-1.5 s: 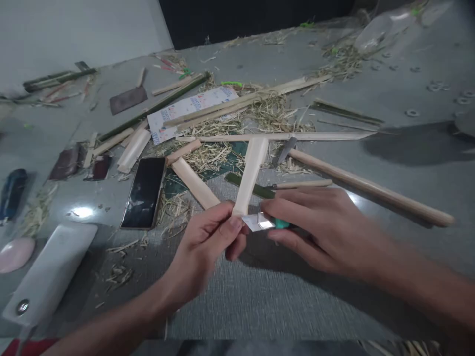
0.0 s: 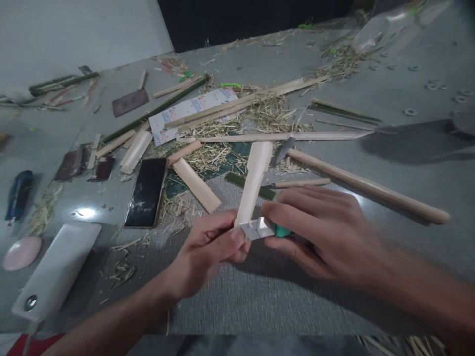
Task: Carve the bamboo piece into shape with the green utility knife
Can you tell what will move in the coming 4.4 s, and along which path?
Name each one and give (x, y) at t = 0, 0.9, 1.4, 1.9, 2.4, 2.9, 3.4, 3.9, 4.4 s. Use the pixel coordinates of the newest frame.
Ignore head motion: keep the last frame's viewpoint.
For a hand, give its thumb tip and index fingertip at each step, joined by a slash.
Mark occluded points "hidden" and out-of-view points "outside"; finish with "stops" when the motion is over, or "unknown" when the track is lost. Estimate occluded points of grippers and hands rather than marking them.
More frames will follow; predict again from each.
pale carved bamboo piece: (253, 184) (242, 179) (249, 180) (243, 184) (244, 190) (261, 213) (248, 218) (248, 214) (248, 210)
green utility knife: (281, 229) (283, 225) (279, 227) (280, 229) (286, 229) (328, 180) (317, 191) stops
left hand: (246, 231)/(248, 255) (239, 215)/(236, 240) (240, 218)/(238, 236) (250, 230)/(249, 248) (247, 229)/(242, 254) (243, 236)/(220, 261) (236, 226)/(242, 217) (227, 221)/(228, 210) (230, 221)/(225, 207)
right hand: (263, 242)/(266, 226) (266, 240)/(267, 225) (262, 244)/(262, 228) (262, 241)/(262, 228) (274, 250)/(264, 229) (290, 189)/(280, 176) (270, 211)/(278, 205) (275, 201)/(276, 202) (274, 199)/(276, 199)

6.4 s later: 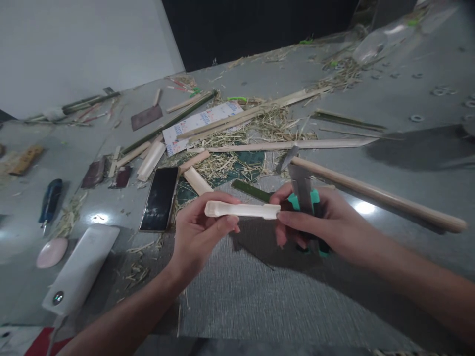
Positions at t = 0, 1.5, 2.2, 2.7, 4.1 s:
pale carved bamboo piece: (243, 210) (246, 233) (240, 210) (236, 211) (252, 221)
green utility knife: (305, 203) (302, 198) (299, 202) (296, 207) (311, 188)
left hand: (238, 216)/(236, 205) (252, 215)/(265, 231) (248, 226)/(258, 209) (245, 210)/(252, 212) (261, 226)/(266, 229)
right hand: (272, 216)/(274, 211) (273, 205)/(267, 202) (266, 223)/(273, 220) (268, 226)/(269, 223) (281, 191)/(287, 200)

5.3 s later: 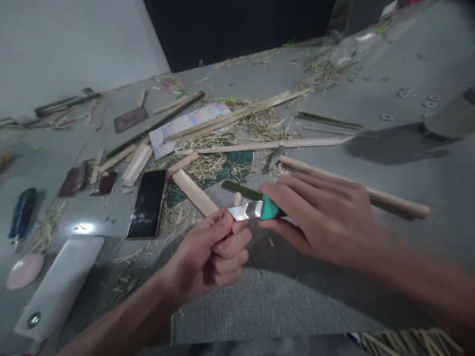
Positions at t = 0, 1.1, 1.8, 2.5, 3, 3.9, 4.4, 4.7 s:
pale carved bamboo piece: (237, 220) (221, 275) (237, 256) (230, 273) (235, 262) (239, 259) (243, 249) (233, 288)
green utility knife: (270, 208) (321, 168) (276, 259) (315, 201) (282, 269) (290, 254) (274, 261) (304, 194)
left hand: (237, 218)/(237, 243) (220, 272)/(216, 297) (238, 261)/(231, 281) (230, 285)/(225, 314) (234, 270)/(230, 292) (242, 265)/(246, 286) (246, 262)/(252, 281) (231, 277)/(240, 310)
right hand: (263, 212)/(268, 195) (299, 181)/(307, 191) (266, 313)/(278, 262) (297, 220)/(304, 203) (273, 331)/(285, 267) (284, 302)/(292, 258) (258, 308)/(276, 265) (286, 214)/(301, 212)

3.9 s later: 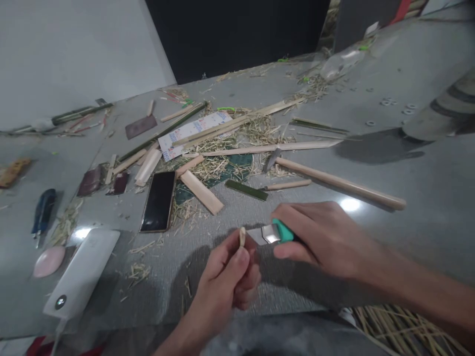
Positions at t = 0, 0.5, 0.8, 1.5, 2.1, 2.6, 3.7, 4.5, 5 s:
pale carved bamboo piece: (242, 240) (245, 235) (237, 263) (244, 234) (235, 239) (240, 230) (244, 233) (242, 232) (235, 246)
green utility knife: (283, 231) (271, 240) (296, 187) (269, 242) (311, 155) (269, 234) (269, 237) (270, 236) (275, 195)
left hand: (245, 243)/(248, 262) (248, 242)/(254, 263) (236, 252)/(243, 283) (250, 242)/(259, 264) (239, 239)/(248, 265) (242, 239)/(243, 261) (247, 243)/(246, 271) (246, 242)/(241, 272) (238, 250)/(242, 282)
right hand: (277, 260)/(286, 238) (258, 270)/(273, 246) (280, 202)/(294, 203) (258, 256)/(277, 249) (287, 171)/(310, 173) (260, 250)/(277, 235) (259, 250)/(279, 240) (260, 248)/(278, 233) (277, 193)/(295, 201)

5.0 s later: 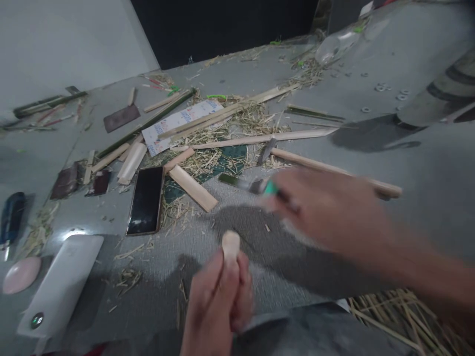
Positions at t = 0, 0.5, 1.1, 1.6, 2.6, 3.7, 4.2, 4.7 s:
pale carved bamboo piece: (231, 247) (223, 237) (230, 238) (235, 241) (223, 226) (242, 214) (245, 218) (224, 217)
green utility knife: (272, 189) (279, 216) (267, 237) (278, 239) (280, 194) (278, 208) (279, 211) (303, 170)
left hand: (234, 253)/(240, 284) (227, 238)/(234, 262) (240, 250)/(243, 281) (239, 243)/(244, 270) (233, 229)/(228, 256) (248, 214)/(243, 243) (250, 219)/(241, 250) (233, 220)/(225, 249)
right hand: (275, 188)/(293, 194) (266, 231)/(286, 222) (262, 242)/(275, 231) (265, 259)/(281, 245) (272, 211)/(282, 198) (272, 222)/(284, 211) (273, 226)/(282, 210) (289, 179)/(302, 175)

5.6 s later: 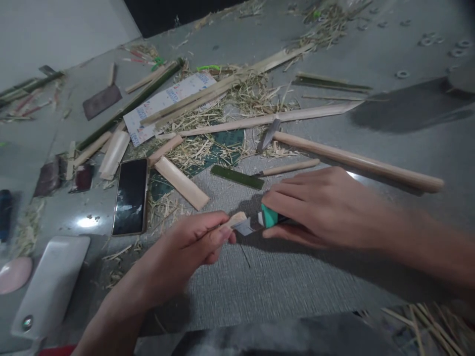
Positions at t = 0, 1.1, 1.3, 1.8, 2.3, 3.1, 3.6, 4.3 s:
pale carved bamboo piece: (232, 222) (219, 221) (218, 221) (217, 226) (219, 219) (215, 223) (224, 221) (224, 217)
green utility knife: (270, 217) (268, 214) (267, 213) (266, 213) (290, 177) (276, 194) (267, 207) (287, 184)
left hand: (229, 224)/(229, 248) (222, 224)/(215, 250) (219, 222)/(213, 252) (216, 227)/(215, 251) (224, 218)/(229, 234) (226, 216)/(231, 227) (232, 216)/(228, 236) (231, 216)/(230, 236)
right hand: (263, 233)/(281, 216) (258, 228)/(279, 211) (257, 227)/(279, 210) (257, 229)/(271, 212) (276, 190)/(297, 191) (264, 207)/(276, 198) (256, 221)/(270, 209) (273, 196)/(293, 189)

